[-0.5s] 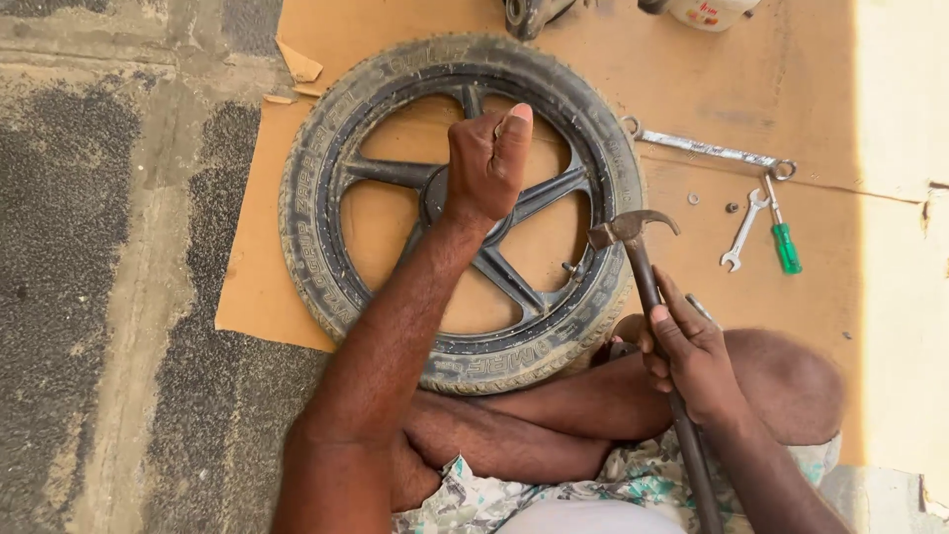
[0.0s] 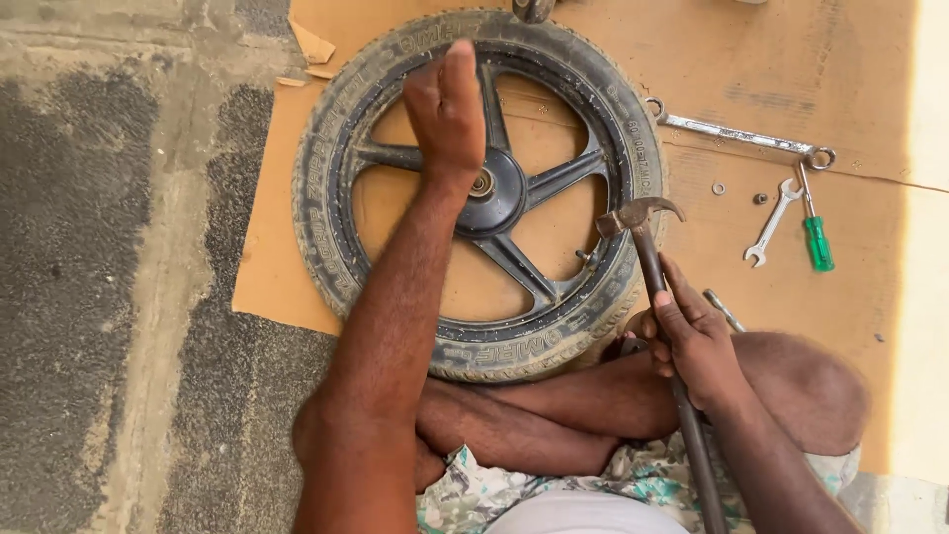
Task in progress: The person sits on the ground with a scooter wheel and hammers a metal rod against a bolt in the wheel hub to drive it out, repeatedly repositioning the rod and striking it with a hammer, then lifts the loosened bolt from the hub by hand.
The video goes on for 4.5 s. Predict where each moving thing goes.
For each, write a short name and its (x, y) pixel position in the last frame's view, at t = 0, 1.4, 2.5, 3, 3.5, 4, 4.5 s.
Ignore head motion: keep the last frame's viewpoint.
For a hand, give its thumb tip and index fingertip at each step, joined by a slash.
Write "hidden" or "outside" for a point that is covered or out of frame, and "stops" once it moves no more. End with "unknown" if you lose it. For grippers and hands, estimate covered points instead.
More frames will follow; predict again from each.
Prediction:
claw hammer with long dark handle: (660, 304) (646, 303) (608, 138) (613, 181) (656, 168) (601, 151) (579, 174)
left hand: (462, 56)/(460, 107) (464, 51)/(474, 106) (509, 158)/(506, 143) (502, 156)/(502, 143) (490, 150)/(497, 136) (489, 157)/(495, 140) (485, 158)/(489, 144)
right hand: (659, 295)/(658, 254) (638, 301)/(638, 255) (599, 199)/(601, 86) (593, 157)/(581, 52) (651, 202)/(660, 68) (562, 155)/(551, 61) (556, 183)/(531, 102)

